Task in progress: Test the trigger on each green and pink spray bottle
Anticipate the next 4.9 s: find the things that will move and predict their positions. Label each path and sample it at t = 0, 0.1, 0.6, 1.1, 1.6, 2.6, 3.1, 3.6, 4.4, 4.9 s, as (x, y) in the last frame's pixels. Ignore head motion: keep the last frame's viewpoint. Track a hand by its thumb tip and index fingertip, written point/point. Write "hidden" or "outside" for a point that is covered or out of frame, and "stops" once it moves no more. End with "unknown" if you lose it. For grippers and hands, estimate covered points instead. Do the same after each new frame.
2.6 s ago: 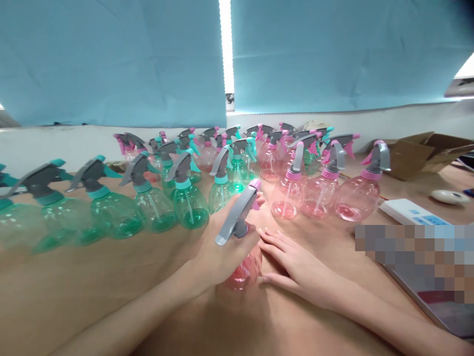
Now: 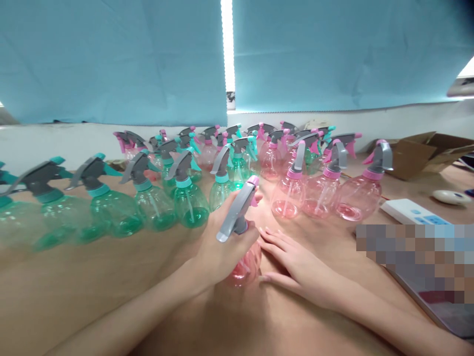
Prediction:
pink spray bottle with grey trigger head: (240, 244) (240, 244) (240, 245) (238, 246) (237, 246) (236, 249) (235, 258) (254, 202) (254, 191) (254, 191)
left hand: (248, 228)/(259, 199) (249, 228)/(258, 199) (249, 228)/(259, 200) (247, 230)/(256, 210) (246, 226)/(251, 215) (253, 219)/(251, 191) (255, 237)/(237, 197) (223, 251)/(227, 236) (223, 250)/(226, 238) (232, 196)/(205, 181)
right hand: (261, 282)/(256, 243) (261, 282)/(256, 243) (261, 280)/(256, 243) (261, 281)/(255, 243) (261, 280)/(256, 243) (245, 286)/(247, 226) (234, 264)/(241, 218) (251, 211)/(263, 188) (250, 198)/(263, 183) (250, 200)/(261, 184)

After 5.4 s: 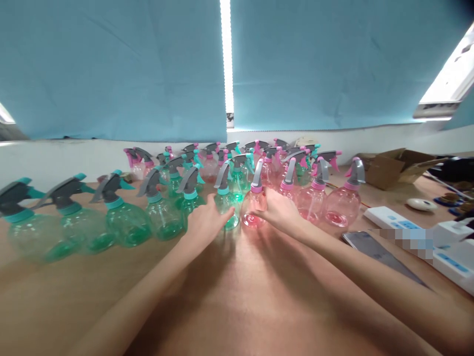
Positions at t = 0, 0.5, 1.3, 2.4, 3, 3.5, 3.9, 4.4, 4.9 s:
pink spray bottle with grey trigger head: (287, 190) (287, 190) (289, 199) (268, 263) (249, 259) (249, 256) stops
left hand: (232, 207)/(212, 196) (232, 211)/(211, 196) (244, 249)/(234, 227) (277, 231)/(272, 217) (250, 236)/(256, 229) (251, 235)/(253, 232) (255, 230)/(256, 225) (254, 228)/(254, 227) (255, 227)/(252, 229)
right hand: (250, 210)/(259, 196) (272, 211)/(273, 199) (281, 199)/(289, 188) (248, 298)/(255, 245) (269, 257)/(261, 247) (267, 273)/(257, 246) (270, 253)/(260, 247) (268, 262)/(260, 239) (268, 262)/(260, 239)

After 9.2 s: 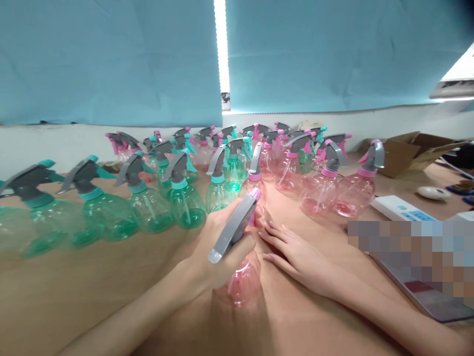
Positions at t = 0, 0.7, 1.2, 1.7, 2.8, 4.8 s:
left hand: (251, 234)/(252, 231) (252, 231)/(255, 226) (251, 229)/(255, 221) (252, 230)/(259, 212) (252, 226)/(247, 228) (250, 223)/(252, 226)

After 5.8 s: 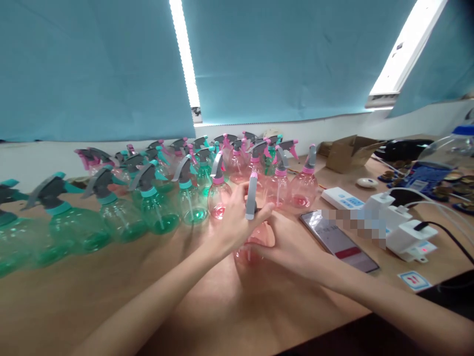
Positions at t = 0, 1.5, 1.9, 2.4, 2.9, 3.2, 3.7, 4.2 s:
pink spray bottle with grey trigger head: (253, 226) (247, 188) stops
pink spray bottle with grey trigger head: (279, 183) (279, 183) (278, 183) (279, 206) (223, 246) (206, 252) (202, 240) (201, 243)
left hand: (269, 204)/(260, 188) (241, 233)/(238, 223) (254, 237)/(251, 227) (251, 232)/(249, 226) (241, 221)/(235, 203) (211, 226)/(216, 215) (206, 218)/(212, 209) (204, 223)/(204, 222)
right hand: (248, 241)/(242, 216) (268, 193)/(270, 189) (271, 181)/(279, 175) (267, 209)/(279, 198) unknown

